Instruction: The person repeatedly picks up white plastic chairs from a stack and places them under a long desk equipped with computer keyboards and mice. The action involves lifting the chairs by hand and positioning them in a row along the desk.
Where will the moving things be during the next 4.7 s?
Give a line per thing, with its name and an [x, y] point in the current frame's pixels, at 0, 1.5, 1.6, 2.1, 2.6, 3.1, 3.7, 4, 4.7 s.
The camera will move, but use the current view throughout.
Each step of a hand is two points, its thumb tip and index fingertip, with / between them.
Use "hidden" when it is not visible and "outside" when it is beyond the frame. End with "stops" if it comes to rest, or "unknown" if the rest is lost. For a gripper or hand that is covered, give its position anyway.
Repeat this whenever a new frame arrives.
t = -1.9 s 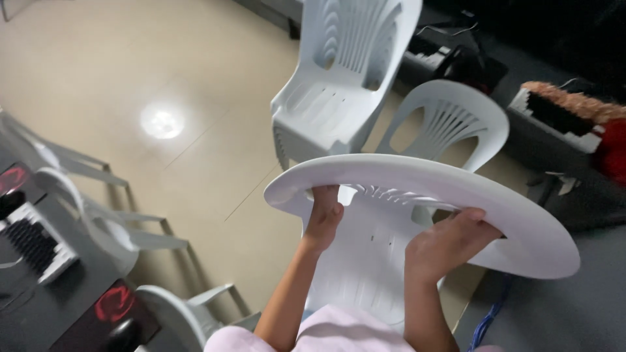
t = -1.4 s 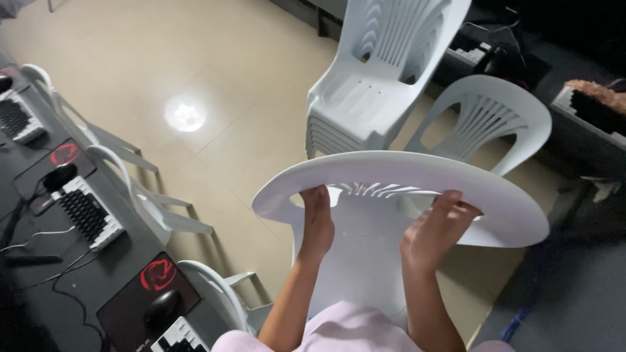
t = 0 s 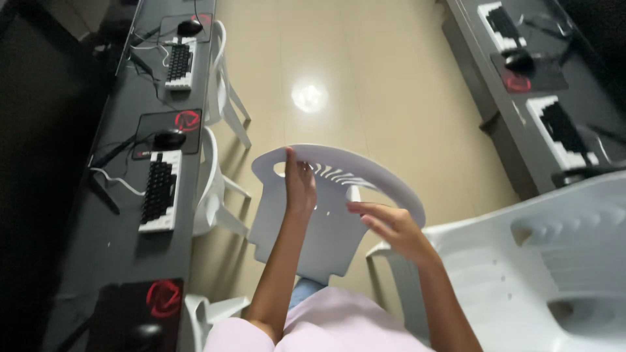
white plastic chair: [318, 205] [310, 90] [301, 77] [253, 42] [215, 22] [219, 28] [213, 41] [208, 43] [214, 41]
left hand: [288, 153]/[301, 146] [322, 99]/[319, 76] [326, 98]/[311, 60] [261, 52]/[259, 31] [225, 35]/[222, 17] [237, 41]/[233, 27] [220, 51]/[217, 42] [213, 57]/[207, 50] [225, 72]/[217, 74]
right hand: [363, 221]/[352, 205] [320, 65]/[318, 58] [312, 57]/[310, 48] [261, 28]/[262, 22] [227, 21]/[226, 14] [234, 23]/[230, 18] [226, 50]/[225, 46] [215, 52]/[216, 50] [228, 67]/[227, 75]

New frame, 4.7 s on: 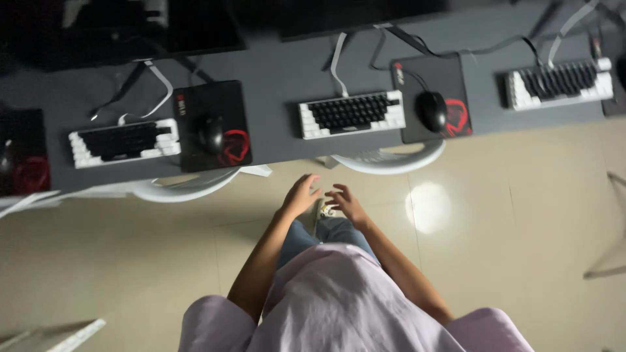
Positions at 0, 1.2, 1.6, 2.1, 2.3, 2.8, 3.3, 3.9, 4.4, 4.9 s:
left hand: [321, 190]/[318, 177] [146, 326]/[140, 320] [129, 350]/[127, 346] outside outside outside outside outside outside outside
right hand: [334, 191]/[333, 185] [125, 294]/[127, 292] [96, 312]/[104, 310] outside outside outside outside outside outside outside

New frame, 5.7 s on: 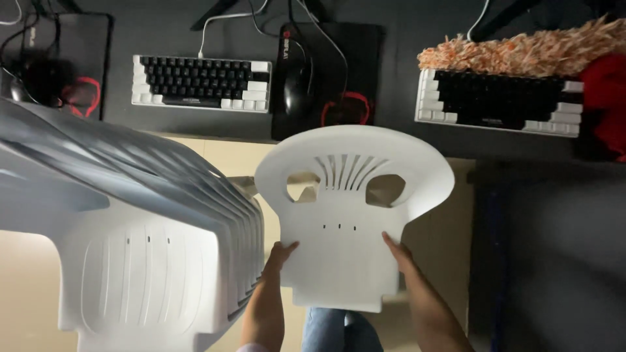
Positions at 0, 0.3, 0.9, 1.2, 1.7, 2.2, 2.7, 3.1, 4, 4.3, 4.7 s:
white plastic chair: [342, 213] [343, 207] [344, 201] [343, 196] [334, 199] [335, 234] outside outside outside outside outside
left hand: [301, 238]/[288, 239] [303, 234]/[282, 236] [303, 147]/[292, 135] [296, 134]/[298, 130] [282, 135]/[294, 141] [263, 176]/[281, 171] outside/[254, 307] outside outside outside outside
right hand: [381, 230]/[391, 238] [396, 227]/[400, 238] [399, 222]/[402, 224] [380, 214]/[388, 219] [384, 142]/[384, 137] [393, 181]/[391, 172] outside outside outside outside outside

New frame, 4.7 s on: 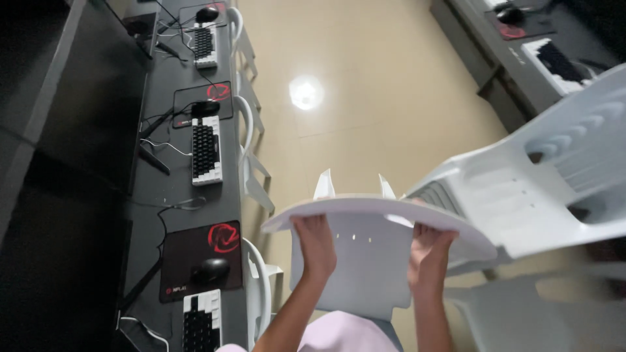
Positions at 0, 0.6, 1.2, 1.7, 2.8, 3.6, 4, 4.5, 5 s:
white plastic chair: [360, 240] [347, 103] [323, 27] [347, 24] [333, 12] outside outside outside outside
left hand: [293, 215]/[313, 197] [320, 46]/[329, 50] outside/[337, 6] [354, 47]/[352, 21] [337, 41]/[340, 15] outside outside outside [239, 8]/outside
right hand: [456, 233]/[431, 206] [401, 45]/[405, 22] outside [357, 3]/[364, 5] [351, 15]/[356, 13] outside outside outside [244, 4]/outside

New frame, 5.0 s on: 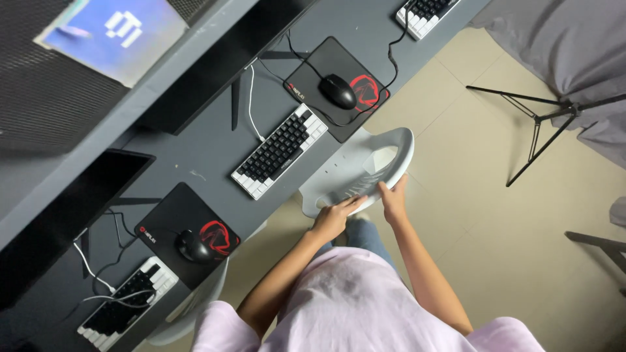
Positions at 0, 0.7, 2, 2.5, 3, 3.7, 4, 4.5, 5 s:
white plastic chair: [357, 174] [362, 171] [344, 186] [344, 186] hidden hidden hidden hidden hidden
left hand: [342, 213]/[365, 196] [357, 211]/[374, 191] [299, 265]/[293, 261] outside outside outside outside outside outside
right hand: [380, 183]/[393, 169] [381, 178]/[378, 172] [298, 248]/[292, 249] outside outside outside outside outside outside

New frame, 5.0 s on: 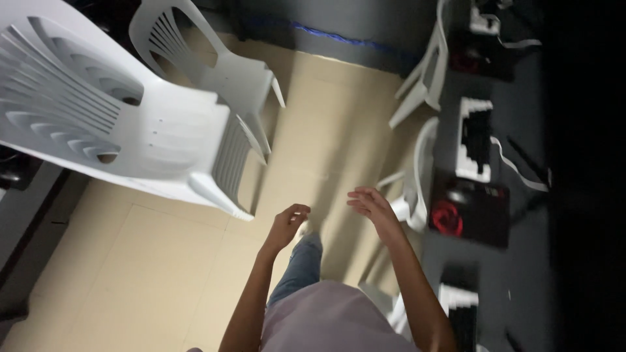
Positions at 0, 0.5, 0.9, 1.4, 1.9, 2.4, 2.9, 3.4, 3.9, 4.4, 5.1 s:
white plastic chair: [220, 73] [220, 73] [220, 73] [220, 73] [220, 73] [202, 69] [207, 68] [235, 65] [266, 71] [298, 89] [327, 107]
left hand: [304, 214]/[308, 209] [308, 93]/[310, 92] [290, 39]/[292, 40] [232, 32]/[236, 31] [156, 48]/[160, 55] [133, 61]/[146, 73] [142, 60]/[154, 64] [180, 49]/[190, 65] [241, 22]/[238, 50] [304, 47]/[303, 56] [317, 41]/[315, 55]
right hand: [362, 195]/[356, 191] [346, 81]/[339, 84] [322, 17]/[316, 22] [261, 1]/[258, 7] outside [155, 9]/[136, 1] [164, 15]/[149, 8] [199, 15]/[197, 18] [244, 34]/[236, 52] [304, 68]/[293, 84] [312, 64]/[306, 82]

